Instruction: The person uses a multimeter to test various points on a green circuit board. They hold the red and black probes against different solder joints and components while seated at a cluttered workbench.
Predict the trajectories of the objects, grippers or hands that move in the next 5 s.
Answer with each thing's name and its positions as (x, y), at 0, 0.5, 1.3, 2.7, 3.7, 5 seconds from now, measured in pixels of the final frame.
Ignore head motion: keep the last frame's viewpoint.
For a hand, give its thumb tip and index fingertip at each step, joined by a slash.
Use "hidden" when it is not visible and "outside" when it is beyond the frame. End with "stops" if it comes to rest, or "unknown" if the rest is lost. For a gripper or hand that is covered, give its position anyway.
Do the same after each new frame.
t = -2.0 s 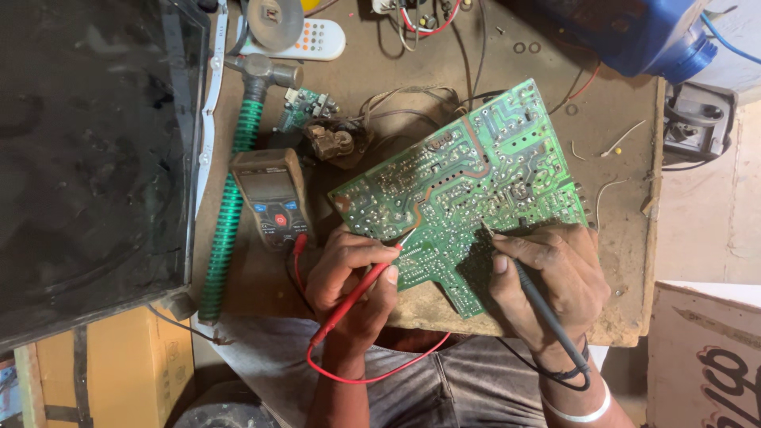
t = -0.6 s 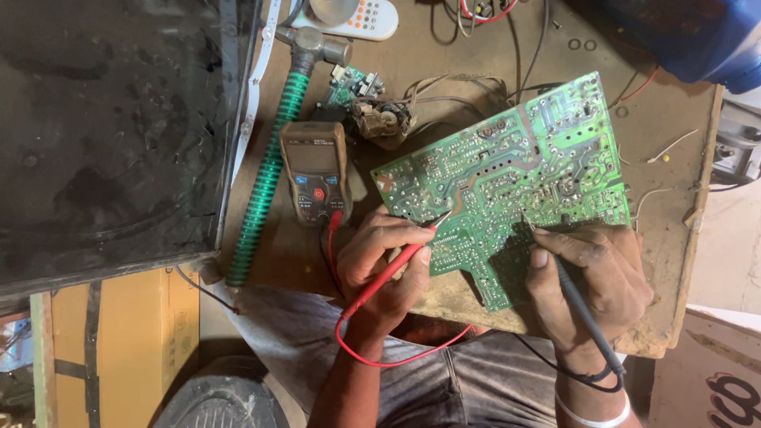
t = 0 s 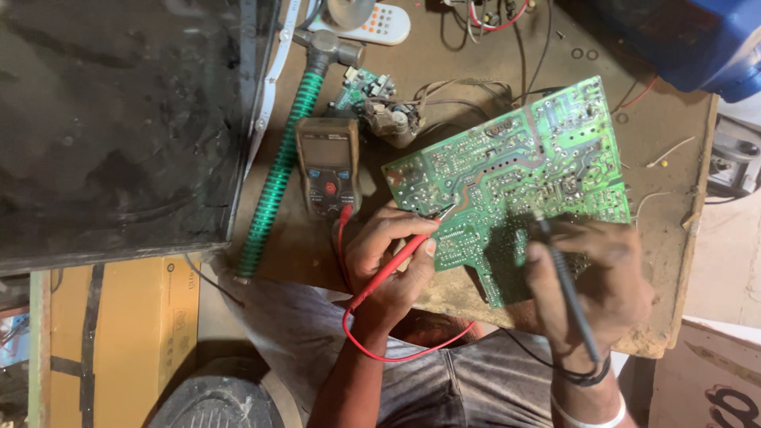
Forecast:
black multimeter probe: (564, 279) (512, 275) (507, 272) (570, 240) (549, 227) (541, 226)
right hand: (532, 243)/(560, 237) (481, 250)/(492, 235) (480, 251)/(488, 234) (551, 230)/(565, 213) (533, 227)/(543, 203) (527, 233)/(536, 210)

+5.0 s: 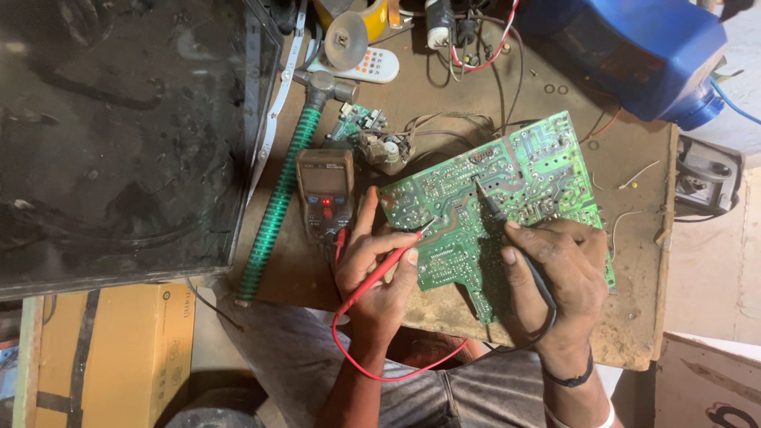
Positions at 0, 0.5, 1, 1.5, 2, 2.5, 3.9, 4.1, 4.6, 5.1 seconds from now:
black multimeter probe: (518, 241) (524, 243) (525, 242) (516, 240) (510, 245) (508, 243) (528, 270) (530, 271) stops
right hand: (506, 248)/(513, 226) (511, 241)/(519, 222) (513, 240)/(520, 221) (501, 245)/(508, 223) (500, 251)/(505, 230) (498, 247)/(502, 227) (512, 256)/(520, 244) (512, 257)/(520, 245) (514, 255)/(521, 243) (516, 261)/(521, 250)

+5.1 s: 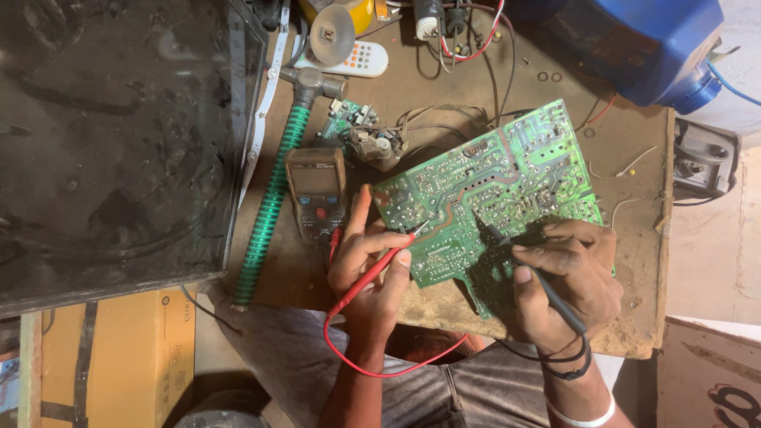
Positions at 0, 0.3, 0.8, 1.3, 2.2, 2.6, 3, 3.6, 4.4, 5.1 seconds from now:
black multimeter probe: (533, 273) (535, 274) (551, 266) (550, 259) (532, 237) (534, 236) (538, 235) (541, 240) (537, 239) (534, 236)
right hand: (516, 258)/(520, 247) (519, 260)/(523, 249) (536, 253)/(539, 245) (537, 246)/(539, 242) (524, 244)/(527, 217) (528, 242)/(529, 214) (533, 242)/(535, 215) (536, 246)/(538, 217) (531, 244)/(535, 217) (530, 243)/(530, 214)

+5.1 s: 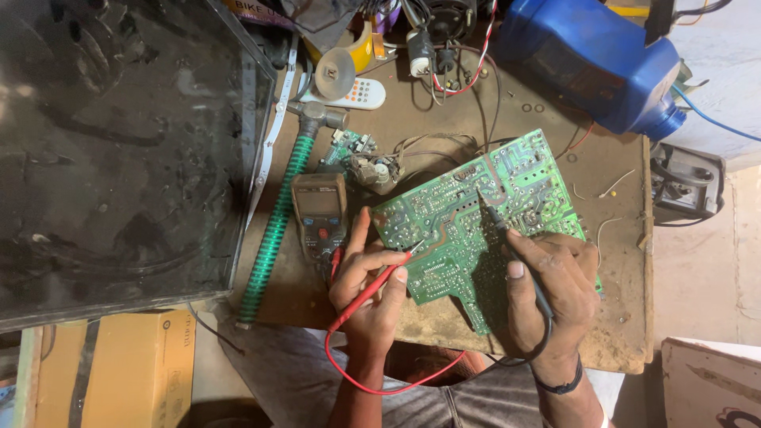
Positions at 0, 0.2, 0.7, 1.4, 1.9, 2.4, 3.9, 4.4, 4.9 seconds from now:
black multimeter probe: (517, 253) (517, 253) (523, 248) (524, 247) (524, 250) (524, 249) (529, 263) (530, 257) (514, 277)
right hand: (513, 260)/(513, 233) (513, 260)/(513, 233) (520, 255)/(521, 231) (521, 253)/(522, 227) (522, 255)/(520, 226) (523, 257)/(521, 231) (526, 268)/(528, 240) (527, 268)/(531, 241) (508, 281)/(516, 260)

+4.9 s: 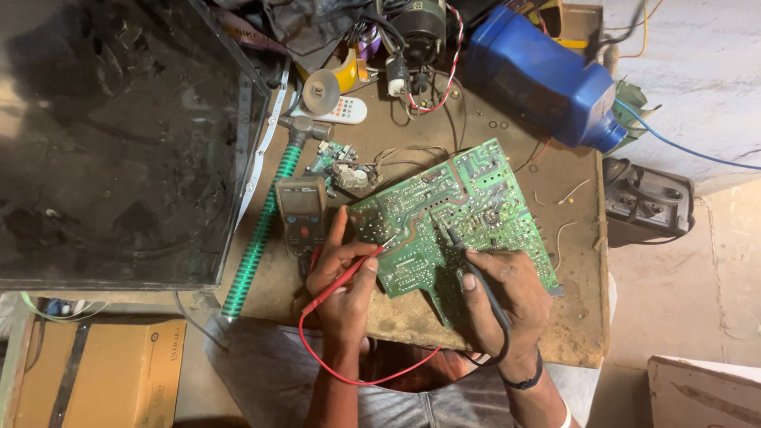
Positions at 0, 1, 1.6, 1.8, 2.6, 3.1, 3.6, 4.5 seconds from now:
black multimeter probe: (473, 269) (483, 257) (479, 256) (477, 259) (443, 283) stops
right hand: (469, 273)/(475, 253) (475, 264)/(485, 242) (470, 261)/(480, 239) (469, 264)/(476, 242) (443, 287)/(441, 265) stops

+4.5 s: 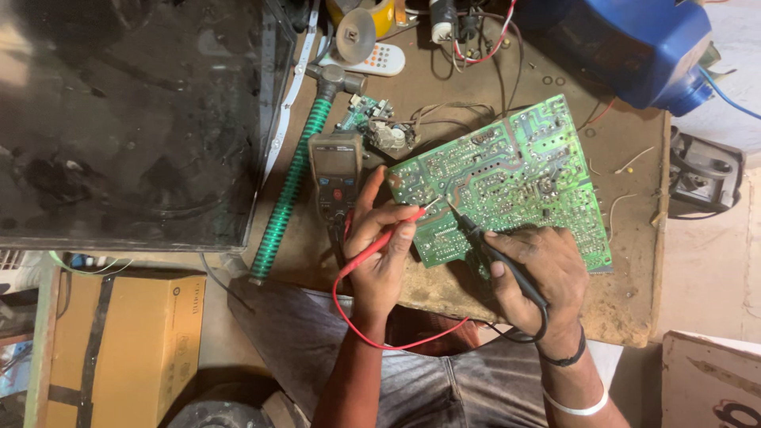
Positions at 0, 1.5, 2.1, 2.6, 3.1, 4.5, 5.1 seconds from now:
black multimeter probe: (495, 252) (524, 246) (513, 220) (508, 220) (512, 220) (521, 239) (519, 239)
right hand: (495, 258)/(493, 236) (518, 246)/(525, 226) (507, 237)/(512, 208) (502, 238)/(507, 207) (509, 239)/(514, 209) (518, 253)/(522, 218) (519, 248)/(522, 214)

